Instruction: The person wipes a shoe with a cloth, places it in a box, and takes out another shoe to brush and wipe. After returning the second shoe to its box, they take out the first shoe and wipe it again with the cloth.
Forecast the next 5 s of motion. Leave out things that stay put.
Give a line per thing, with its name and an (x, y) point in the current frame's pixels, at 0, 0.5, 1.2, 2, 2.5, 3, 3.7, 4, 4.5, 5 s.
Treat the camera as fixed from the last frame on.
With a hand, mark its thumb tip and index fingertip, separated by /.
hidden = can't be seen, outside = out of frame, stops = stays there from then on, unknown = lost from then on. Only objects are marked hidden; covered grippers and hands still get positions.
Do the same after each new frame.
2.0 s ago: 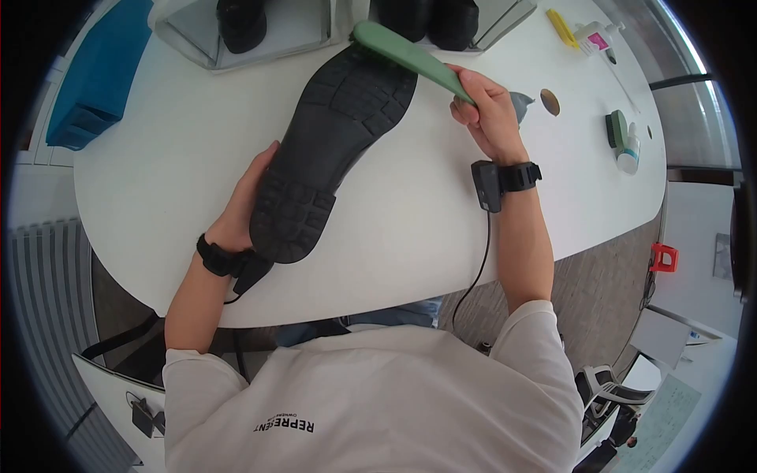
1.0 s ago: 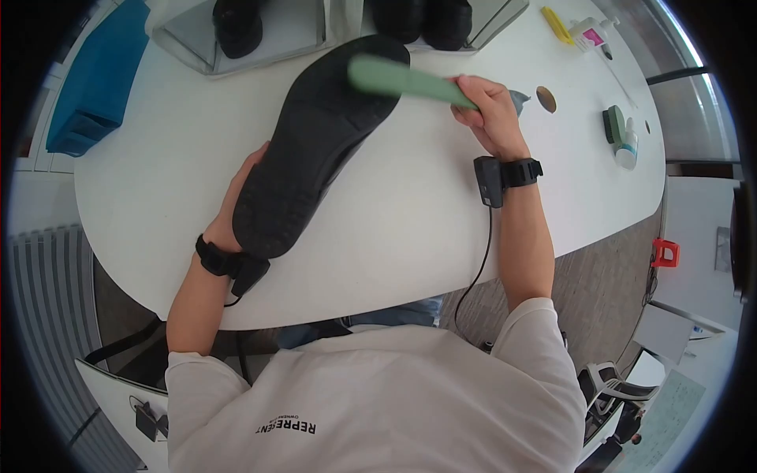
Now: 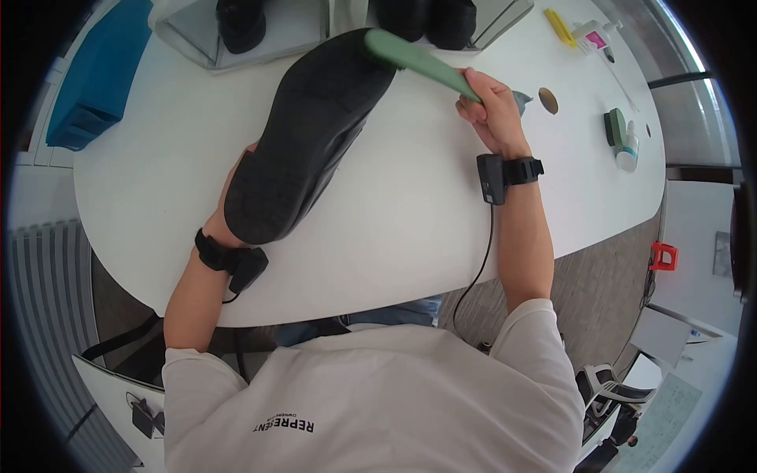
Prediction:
black leather shoe: (307, 135) (304, 132) (308, 135) (319, 140) (321, 142) (321, 141) (301, 134) (303, 133) (317, 141) (315, 140)
green long-handled brush: (427, 64) (429, 67) (437, 65) (438, 51) (423, 55) (395, 91) (365, 105) (371, 89) (367, 105) (373, 106)
left hand: (265, 166)/(278, 141) (267, 168)/(279, 143) (272, 175)/(278, 140) (283, 184)/(282, 138) (288, 193)/(282, 141) (286, 194)/(279, 142) (261, 166)/(276, 142) (272, 163)/(281, 139) (285, 184)/(282, 135) (277, 174)/(280, 137)
right hand: (471, 74)/(450, 82) (476, 71)/(454, 75) (478, 71)/(459, 73) (479, 68)/(459, 70) (469, 73)/(448, 76) (448, 85)/(429, 94) (424, 96)/(405, 102) (429, 89)/(411, 91) (424, 98)/(407, 96) (438, 95)/(418, 94)

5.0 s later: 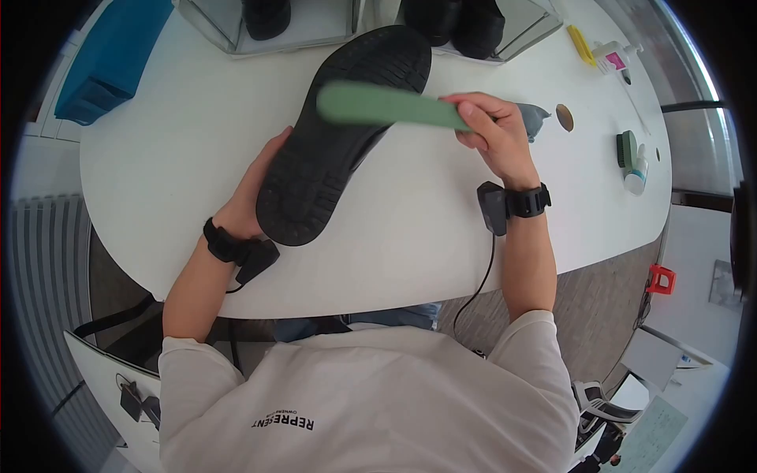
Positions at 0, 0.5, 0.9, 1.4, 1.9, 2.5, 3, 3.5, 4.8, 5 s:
black leather shoe: (336, 135) (331, 123) (335, 130) (330, 128) (343, 134) (346, 140) (340, 131) (319, 126) (334, 131) (336, 131)
green long-handled brush: (400, 108) (383, 123) (400, 116) (391, 112) (385, 101) (386, 120) (388, 143) (381, 130) (373, 148) (385, 151)
left hand: (295, 166)/(300, 129) (284, 151)/(300, 125) (283, 150)/(309, 130) (288, 155)/(301, 121) (291, 132)/(330, 140) (286, 133)/(325, 141) (284, 141)/(317, 137) (269, 172)/(289, 143) (294, 163)/(307, 140) (286, 158)/(308, 129)
right hand: (466, 103)/(446, 100) (444, 112)/(425, 109) (460, 103)/(441, 102) (450, 103)/(432, 106) (449, 101)/(428, 102) (446, 108)/(426, 109) (442, 123)/(420, 129) (434, 117)/(413, 121) (444, 186)/(407, 151) (457, 187)/(420, 156)

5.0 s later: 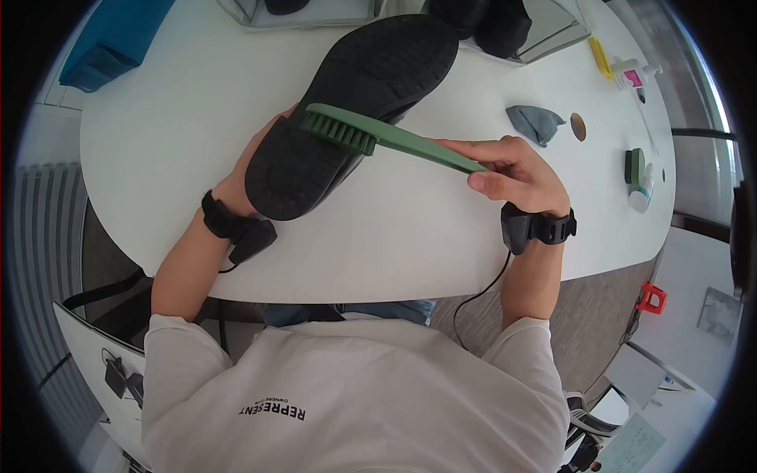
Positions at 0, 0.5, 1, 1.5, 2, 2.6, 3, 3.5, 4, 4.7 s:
green long-handled brush: (399, 138) (353, 116) (416, 75) (382, 97) (365, 114) (360, 149) (358, 179) (356, 170) (362, 165) (368, 142)
left hand: (293, 137)/(319, 109) (281, 135)/(314, 119) (290, 159)/(310, 134) (287, 153)/(302, 126) (276, 119)/(306, 117) (281, 119)/(319, 119) (292, 114)/(331, 118) (294, 115)/(328, 118) (292, 136)/(310, 120) (276, 114)/(315, 117)
right hand: (470, 184)/(435, 148) (421, 155)/(390, 122) (473, 125)/(461, 87) (452, 132)/(429, 95) (436, 149)/(407, 114) (441, 167)/(409, 134) (436, 176)/(405, 139) (435, 163)/(406, 136) (433, 155)/(412, 132) (444, 138)/(420, 124)

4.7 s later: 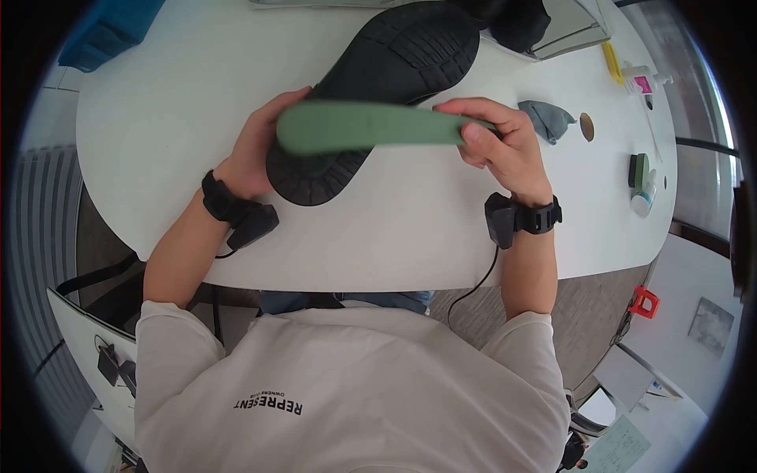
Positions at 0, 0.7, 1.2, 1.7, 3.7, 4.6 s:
black leather shoe: (368, 95) (362, 90) (359, 88) (354, 84) stops
green long-handled brush: (383, 125) (385, 143) (384, 149) (379, 148) (407, 133) (400, 131)
left hand: (286, 91)/(328, 96) (290, 91)/(323, 92) (309, 130)/(313, 86) (290, 108)/(317, 92) (292, 108)/(312, 96) (295, 117)/(312, 103)
right hand: (464, 127)/(439, 111) (467, 124)/(442, 115) (454, 139)/(437, 124) (452, 136)/(436, 123) (466, 125)/(455, 127) (459, 122)/(450, 127)

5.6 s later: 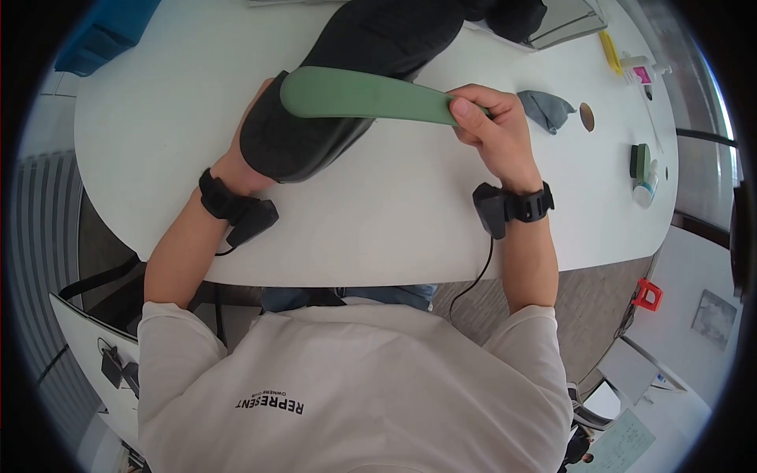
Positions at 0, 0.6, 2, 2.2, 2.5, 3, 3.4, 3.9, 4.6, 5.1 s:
black leather shoe: (345, 78) (347, 76) (349, 77) (350, 77) (356, 80) (371, 93) (364, 87) (360, 85) (367, 96) (371, 97)
green long-handled brush: (386, 98) (413, 111) (377, 122) (379, 159) (381, 147) (373, 166) (377, 137) (371, 128) (375, 158) (368, 156)
left hand: (283, 103)/(309, 92) (284, 104)/(309, 91) (294, 117)/(309, 92) (295, 114)/(309, 92) (293, 102)/(314, 81) (307, 86)/(340, 102) (290, 85)/(325, 87) (296, 118)/(316, 84) (302, 86)/(333, 98) (305, 85)/(341, 101)
right hand: (450, 109)/(440, 114) (471, 102)/(463, 111) (444, 118)/(434, 119) (443, 125)/(434, 125) (447, 125)/(437, 125) (432, 144)/(423, 138) (436, 124)/(422, 121) (436, 116)/(419, 118) (437, 132)/(423, 122) (432, 134)/(415, 119)

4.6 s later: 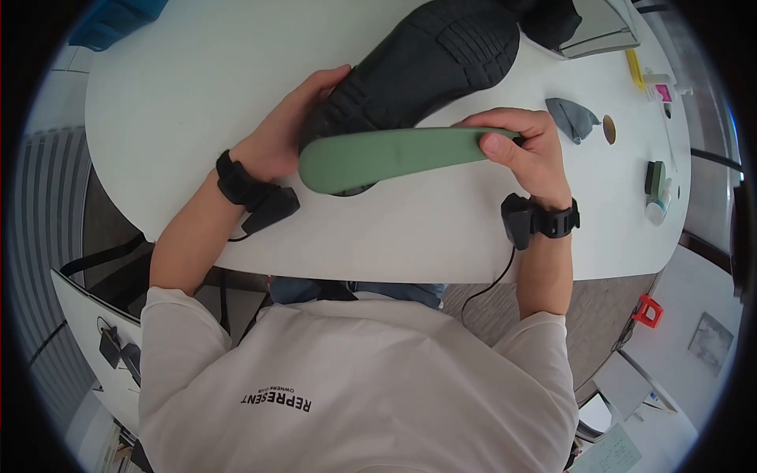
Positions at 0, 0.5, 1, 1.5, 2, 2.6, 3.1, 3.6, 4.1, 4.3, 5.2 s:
black leather shoe: (405, 88) (409, 89) (410, 89) (409, 88) (390, 76) (386, 73) (386, 73) (389, 77) (396, 77) (396, 78) (409, 83)
green long-handled brush: (409, 151) (403, 149) (402, 119) (420, 108) (447, 69) (453, 59) (457, 79) (446, 62) (456, 45) (466, 38) (478, 48)
left hand: (337, 70)/(368, 86) (342, 69)/(376, 90) (334, 84)/(365, 87) (338, 74)/(376, 93) (313, 84)/(348, 78) (313, 85)/(341, 75) (313, 86)/(343, 78) (312, 87)/(344, 75) (313, 87)/(353, 73) (314, 88)/(351, 74) (340, 69)/(378, 84)
right hand: (477, 132)/(461, 120) (472, 133)/(455, 116) (473, 133)/(456, 117) (490, 111)/(471, 104) (511, 85)/(484, 77) (527, 80)/(503, 70) (532, 81)/(509, 73) (523, 77)/(496, 65) (523, 76)/(499, 62) (526, 74)/(504, 59) (541, 76)/(516, 66)

